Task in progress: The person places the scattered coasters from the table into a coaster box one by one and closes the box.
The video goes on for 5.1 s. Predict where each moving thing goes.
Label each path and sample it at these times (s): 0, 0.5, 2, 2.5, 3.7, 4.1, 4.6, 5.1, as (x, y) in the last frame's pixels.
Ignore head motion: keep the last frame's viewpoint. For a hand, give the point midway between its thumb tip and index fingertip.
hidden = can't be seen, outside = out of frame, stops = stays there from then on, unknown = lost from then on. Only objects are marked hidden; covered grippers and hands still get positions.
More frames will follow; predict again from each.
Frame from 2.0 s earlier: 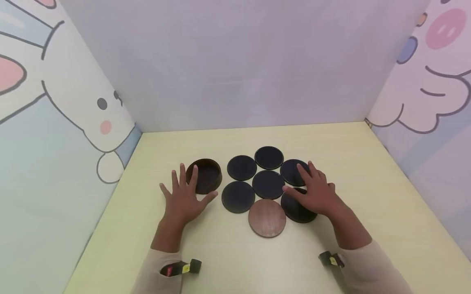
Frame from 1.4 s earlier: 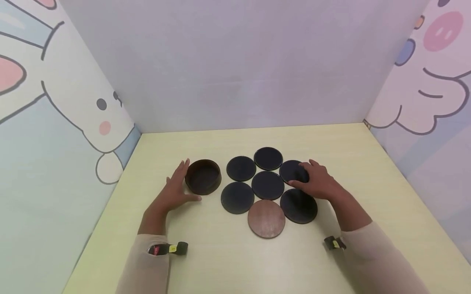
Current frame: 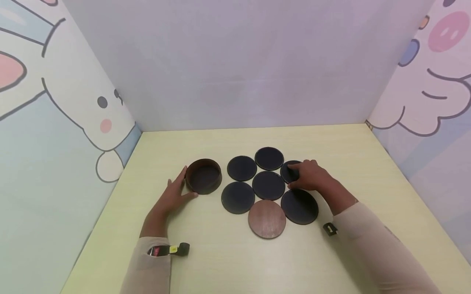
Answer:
black round coaster: (295, 173) (296, 172) (291, 162) (276, 157) (226, 165) (212, 169) (202, 172) (201, 173)
right hand: (291, 178) (293, 177) (288, 165) (274, 160) (221, 169) (206, 173) (198, 177) (195, 177)

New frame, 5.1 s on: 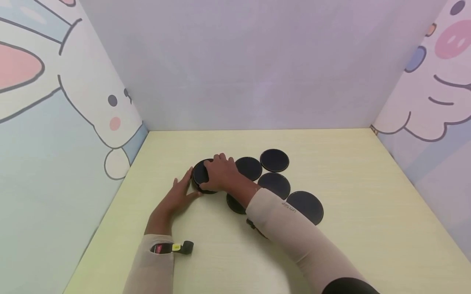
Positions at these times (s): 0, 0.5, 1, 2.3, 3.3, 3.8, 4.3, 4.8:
right hand: (202, 176) (203, 175) (215, 171) (274, 182) (301, 213) stops

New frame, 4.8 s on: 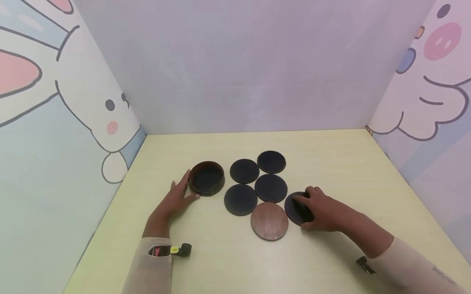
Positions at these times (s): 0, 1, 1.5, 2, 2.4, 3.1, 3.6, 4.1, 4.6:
black round coaster: (303, 209) (302, 192) (294, 186) (283, 182) (269, 181) (243, 177) (228, 172) (214, 170) (206, 175)
right hand: (300, 216) (300, 196) (291, 188) (280, 184) (266, 184) (240, 180) (223, 174) (209, 173) (202, 177)

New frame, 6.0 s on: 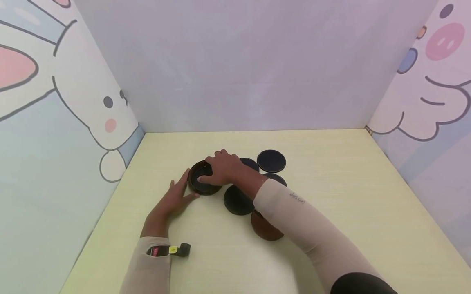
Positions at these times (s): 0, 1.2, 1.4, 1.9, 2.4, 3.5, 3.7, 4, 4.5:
right hand: (202, 171) (243, 157) (251, 159) (262, 160) (264, 161) (266, 162) (267, 162) (266, 158) (266, 155)

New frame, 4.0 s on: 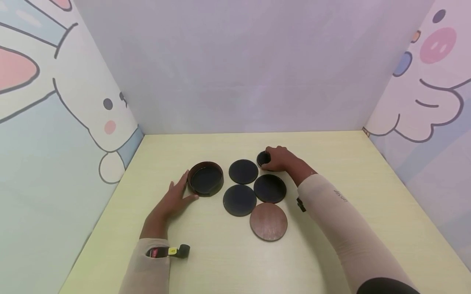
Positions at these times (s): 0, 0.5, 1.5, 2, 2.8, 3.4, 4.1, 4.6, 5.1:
black round coaster: (271, 161) (270, 157) (257, 152) (243, 156) (223, 162) (211, 167) (205, 174) (204, 178) (205, 178)
right hand: (265, 160) (265, 157) (251, 154) (236, 159) (217, 166) (204, 170) (197, 177) (196, 176) (205, 172)

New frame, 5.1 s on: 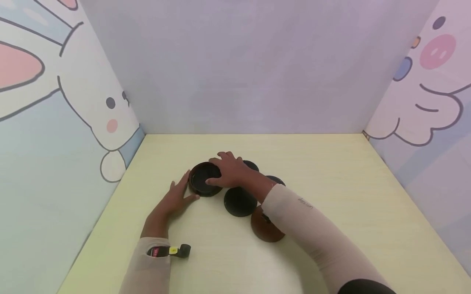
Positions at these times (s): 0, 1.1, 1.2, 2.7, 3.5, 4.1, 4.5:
right hand: (207, 172) (250, 170) (255, 174) (263, 192) (264, 193) (264, 191) (264, 187)

